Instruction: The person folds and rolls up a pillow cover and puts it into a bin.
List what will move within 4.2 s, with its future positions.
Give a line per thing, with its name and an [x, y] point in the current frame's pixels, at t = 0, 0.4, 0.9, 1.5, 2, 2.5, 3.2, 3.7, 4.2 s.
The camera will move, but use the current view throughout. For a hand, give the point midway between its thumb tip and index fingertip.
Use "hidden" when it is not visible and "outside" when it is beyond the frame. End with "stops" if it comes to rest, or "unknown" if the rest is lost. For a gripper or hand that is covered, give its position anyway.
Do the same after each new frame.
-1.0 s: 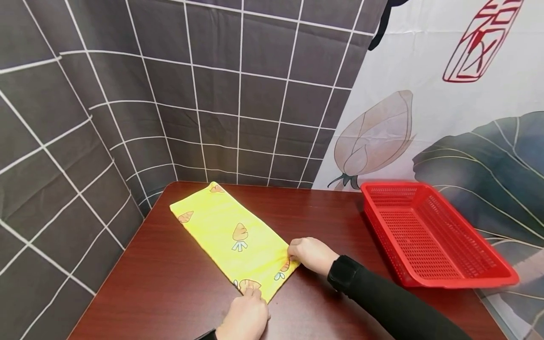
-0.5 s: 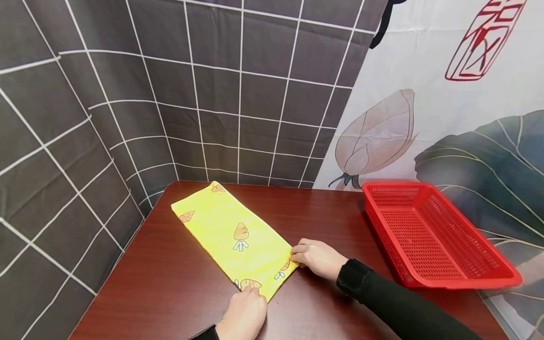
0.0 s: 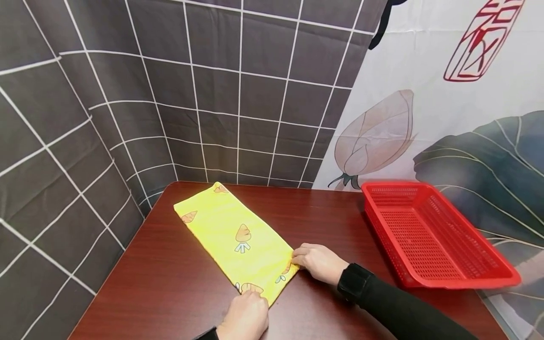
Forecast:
yellow carrot-print pillow cover: [237, 241] [238, 246] [243, 247] [248, 248] [250, 244] [252, 250] [250, 253] [252, 250] [254, 249]
left hand: [263, 314] [267, 324] [267, 325] [269, 323] [262, 316] [266, 333] [268, 327] [271, 328] [273, 327]
right hand: [296, 268] [300, 272] [304, 276] [309, 280] [311, 283] [312, 288] [313, 288] [314, 287] [314, 281]

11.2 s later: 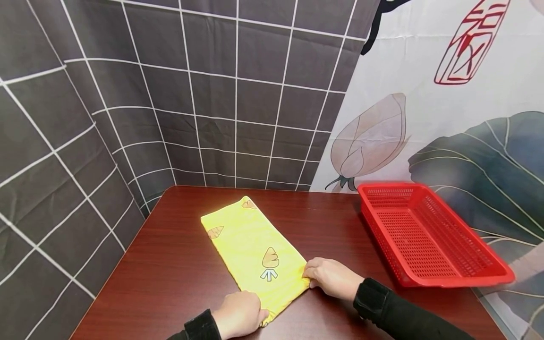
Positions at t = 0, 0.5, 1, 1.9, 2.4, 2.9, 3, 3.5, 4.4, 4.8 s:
yellow carrot-print pillow cover: [254, 256] [260, 257] [260, 256] [261, 253] [265, 254] [266, 256] [265, 256] [267, 255] [262, 259] [262, 259]
left hand: [264, 320] [263, 321] [263, 317] [265, 322] [255, 317] [233, 305] [234, 306] [236, 311] [238, 308] [236, 304]
right hand: [310, 284] [313, 285] [310, 280] [307, 284] [306, 291] [293, 315] [293, 316] [294, 315] [294, 312] [295, 310]

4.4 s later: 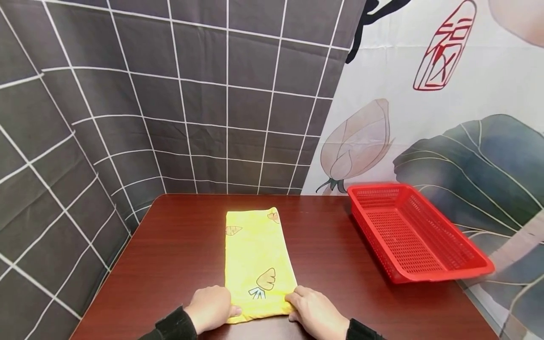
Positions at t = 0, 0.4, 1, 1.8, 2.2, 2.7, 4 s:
right hand: [292, 315] [293, 313] [293, 309] [290, 298] [291, 305] [290, 301] [289, 301]

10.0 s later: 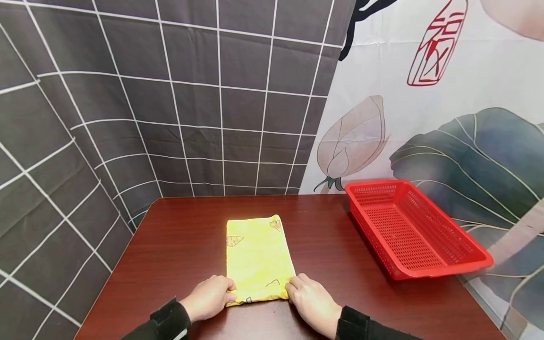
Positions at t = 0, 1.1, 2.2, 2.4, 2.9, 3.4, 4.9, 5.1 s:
yellow carrot-print pillow cover: [258, 261] [259, 263] [267, 270] [268, 270] [267, 270] [266, 269] [259, 275] [259, 275]
left hand: [236, 303] [239, 299] [240, 306] [240, 306] [244, 305] [246, 315] [239, 316] [239, 313]
right hand: [293, 295] [294, 300] [301, 300] [300, 303] [304, 310] stops

